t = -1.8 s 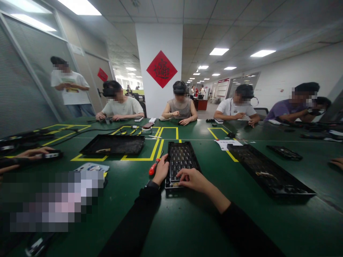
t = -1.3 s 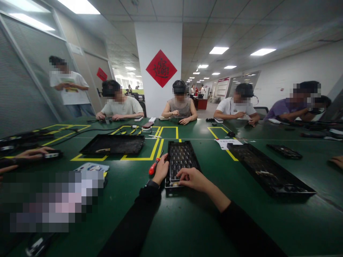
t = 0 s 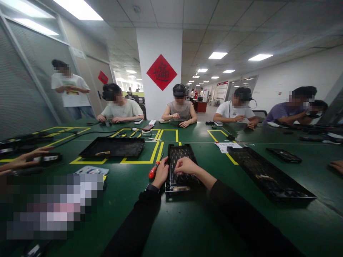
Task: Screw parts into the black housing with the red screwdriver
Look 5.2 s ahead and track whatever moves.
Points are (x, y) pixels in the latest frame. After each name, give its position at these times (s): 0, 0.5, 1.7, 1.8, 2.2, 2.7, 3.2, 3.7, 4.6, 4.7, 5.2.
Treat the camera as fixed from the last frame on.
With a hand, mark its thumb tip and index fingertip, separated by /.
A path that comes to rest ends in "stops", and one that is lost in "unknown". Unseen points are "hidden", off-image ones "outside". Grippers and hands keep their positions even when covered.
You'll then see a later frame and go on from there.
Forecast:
red and black screwdriver: (154, 171) (154, 171) (154, 171) (154, 171) (154, 171) (154, 171) (155, 163) (157, 153) (185, 155) (185, 157) (184, 158)
small metal screw: (175, 173) (172, 187) (172, 187) (171, 188) (171, 188) (171, 187) hidden hidden hidden hidden hidden
left hand: (167, 166)/(168, 157) (167, 167)/(169, 157) (167, 166)/(168, 156) (167, 166)/(168, 156) (167, 166)/(168, 156) (167, 166)/(168, 156) (163, 163)/(164, 154) (159, 156)/(156, 155) (177, 175)/(177, 175) stops
right hand: (175, 172)/(176, 171) (174, 186)/(172, 185) (173, 187)/(172, 186) (173, 186)/(172, 186) (173, 185)/(172, 185) (173, 186)/(172, 186) (184, 186)/(183, 186) (172, 165)/(163, 157) (183, 163)/(180, 161) (181, 164)/(180, 162) (182, 164)/(178, 160)

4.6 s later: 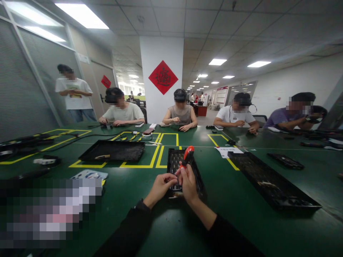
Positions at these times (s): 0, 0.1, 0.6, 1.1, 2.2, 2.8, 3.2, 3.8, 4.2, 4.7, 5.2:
red and black screwdriver: (185, 161) (186, 162) (185, 164) (183, 163) (186, 162) (185, 162) (181, 162) (180, 163) stops
left hand: (177, 181)/(177, 181) (177, 182)/(177, 183) (176, 183)/(177, 183) (176, 183)/(176, 184) (177, 184)/(176, 183) (173, 177)/(175, 179) (173, 178)/(175, 179) (175, 184)/(174, 185) (177, 187)/(174, 188) stops
right hand: (183, 168)/(180, 166) (182, 170)/(181, 168) (183, 170)/(179, 165) (182, 170)/(178, 167) (183, 170)/(181, 167) (183, 170)/(180, 169) (180, 172)/(177, 171) (177, 174)/(176, 169) stops

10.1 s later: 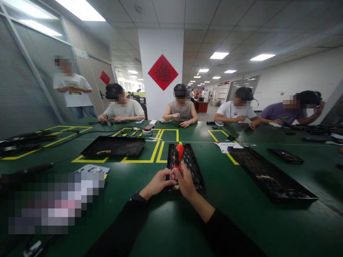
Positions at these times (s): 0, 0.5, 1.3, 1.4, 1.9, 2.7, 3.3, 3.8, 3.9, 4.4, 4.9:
left hand: (176, 182)/(174, 181) (174, 181)/(174, 181) (176, 181)/(174, 182) (176, 182)/(174, 181) (177, 183)/(174, 180) (171, 162)/(171, 158) stops
right hand: (176, 169)/(174, 164) (176, 169)/(173, 167) (176, 169)/(174, 167) (176, 169)/(174, 167) (175, 166)/(178, 161) (174, 161)/(175, 156) (176, 162)/(172, 158) (175, 162)/(173, 157) (173, 164)/(175, 156) (171, 166)/(175, 158) (174, 166)/(174, 161)

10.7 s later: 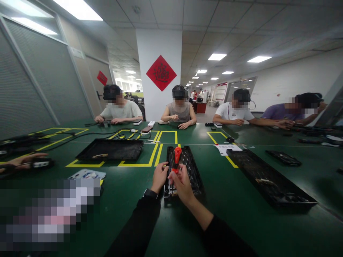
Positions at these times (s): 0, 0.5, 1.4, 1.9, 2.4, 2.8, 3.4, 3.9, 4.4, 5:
red and black screwdriver: (176, 161) (175, 163) (176, 164) (179, 164) (173, 161) (174, 163) (174, 165) (175, 165) (174, 165) (175, 170)
right hand: (173, 172)/(174, 166) (174, 172)/(173, 168) (174, 172)/(174, 167) (174, 171)/(172, 167) (170, 172)/(169, 162) (167, 160)/(173, 155) (172, 155)/(174, 153) (171, 157)/(176, 154) (171, 157)/(173, 155) (173, 157)/(177, 155)

